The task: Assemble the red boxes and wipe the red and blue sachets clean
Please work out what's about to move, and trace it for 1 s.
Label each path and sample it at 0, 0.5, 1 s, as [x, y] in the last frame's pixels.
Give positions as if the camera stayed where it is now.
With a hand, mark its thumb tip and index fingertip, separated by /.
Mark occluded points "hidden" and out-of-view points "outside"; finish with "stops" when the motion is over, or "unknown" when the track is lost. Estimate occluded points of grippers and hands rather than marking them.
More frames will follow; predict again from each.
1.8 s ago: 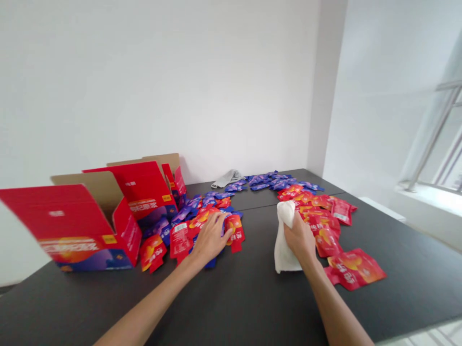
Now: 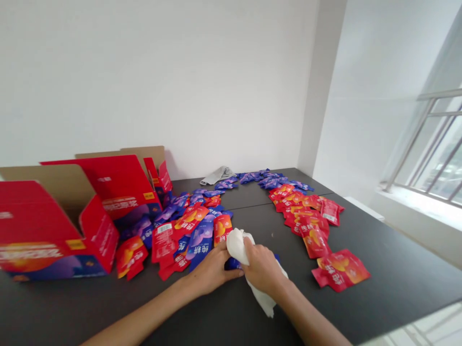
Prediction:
white cloth: [251, 267] [274, 257] [278, 248]
blue sachet: [237, 262] [245, 257] [179, 247]
left hand: [244, 272]/[249, 250] [241, 268]/[242, 252] [172, 267]/[169, 250]
right hand: [251, 257]/[249, 243] [274, 244]/[273, 236] [277, 232]/[278, 228]

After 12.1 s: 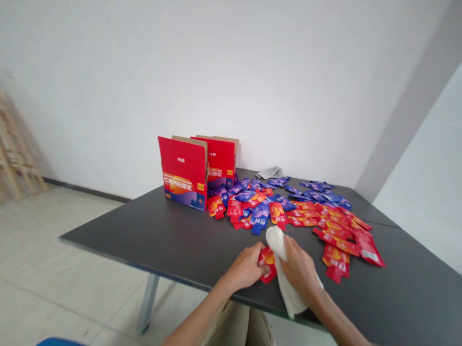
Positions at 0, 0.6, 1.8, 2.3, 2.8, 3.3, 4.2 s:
white cloth: [286, 269] [286, 274] [266, 270] [280, 272] [272, 283] [278, 282] [286, 268]
right hand: [285, 257]/[279, 243] [282, 266]/[280, 250] [275, 266]/[269, 247] [277, 262]/[275, 246] [275, 268]/[272, 250] [276, 268]/[275, 250] [288, 250]/[291, 245]

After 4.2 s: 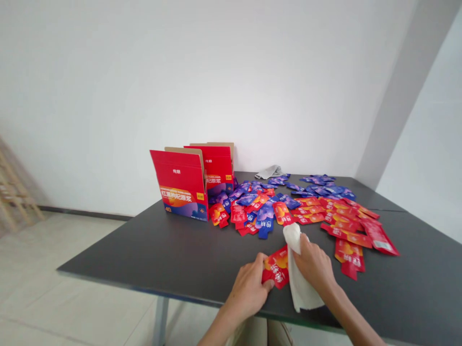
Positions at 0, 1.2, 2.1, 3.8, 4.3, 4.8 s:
white cloth: [300, 269] [335, 251] [330, 249] [312, 256] [320, 243] [344, 239]
red sachet: [277, 267] [255, 195] stops
red sachet: [283, 213] [284, 215] [290, 206] hidden [227, 199] [227, 199]
left hand: [271, 283]/[270, 266] [287, 223]/[283, 204] [288, 210]/[287, 205] unknown
right hand: [299, 250]/[301, 245] [342, 237]/[346, 230] [339, 234]/[343, 225] [308, 244]/[308, 234] [323, 230]/[327, 223] [353, 228]/[359, 222]

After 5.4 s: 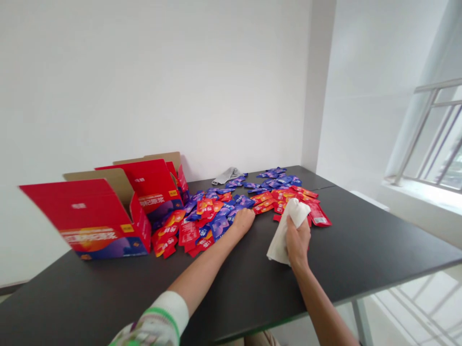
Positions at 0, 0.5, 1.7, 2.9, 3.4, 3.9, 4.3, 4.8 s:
white cloth: [286, 231] [254, 259] [273, 247] [272, 248] [270, 243] [262, 250] [246, 269] [256, 253]
red sachet: [263, 207] [262, 232] [178, 190] [182, 214] stops
blue sachet: [219, 227] [219, 227] [219, 227] [226, 235] [237, 250] [238, 260] [236, 266] [237, 257]
left hand: [253, 215]/[253, 217] [238, 246]/[240, 249] [165, 196]/[168, 195] [224, 241]/[222, 219] [225, 242]/[222, 249] [224, 255]/[224, 260] stops
right hand: [291, 217]/[295, 210] [252, 245]/[250, 230] [269, 234]/[271, 229] [267, 237]/[268, 230] [265, 231]/[266, 228] [251, 250]/[248, 241] [244, 257]/[242, 245] [247, 245]/[248, 239]

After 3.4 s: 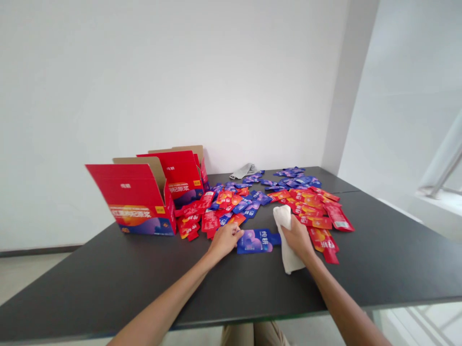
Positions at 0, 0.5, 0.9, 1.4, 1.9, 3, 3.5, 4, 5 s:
white cloth: [287, 239] [279, 245] [263, 261] [273, 248] [267, 250] [270, 250] [257, 269] [271, 253] [273, 246]
blue sachet: [255, 241] [256, 251] [253, 256] [255, 249] [254, 249] [255, 248] [256, 245] [253, 248] [247, 235]
left hand: [244, 232]/[241, 239] [243, 244]/[242, 249] [243, 246]/[243, 247] [244, 245]/[242, 248] [246, 247]/[244, 247] [243, 248]/[243, 246] [242, 249]/[242, 246] [242, 249]/[242, 246] [232, 231]/[230, 237]
right hand: [283, 227]/[284, 225] [269, 243]/[266, 235] [262, 249]/[260, 238] [265, 239]/[265, 233] [258, 239]/[258, 233] [262, 242]/[261, 233] [258, 246]/[257, 237] [259, 240]/[257, 234] [275, 231]/[272, 225]

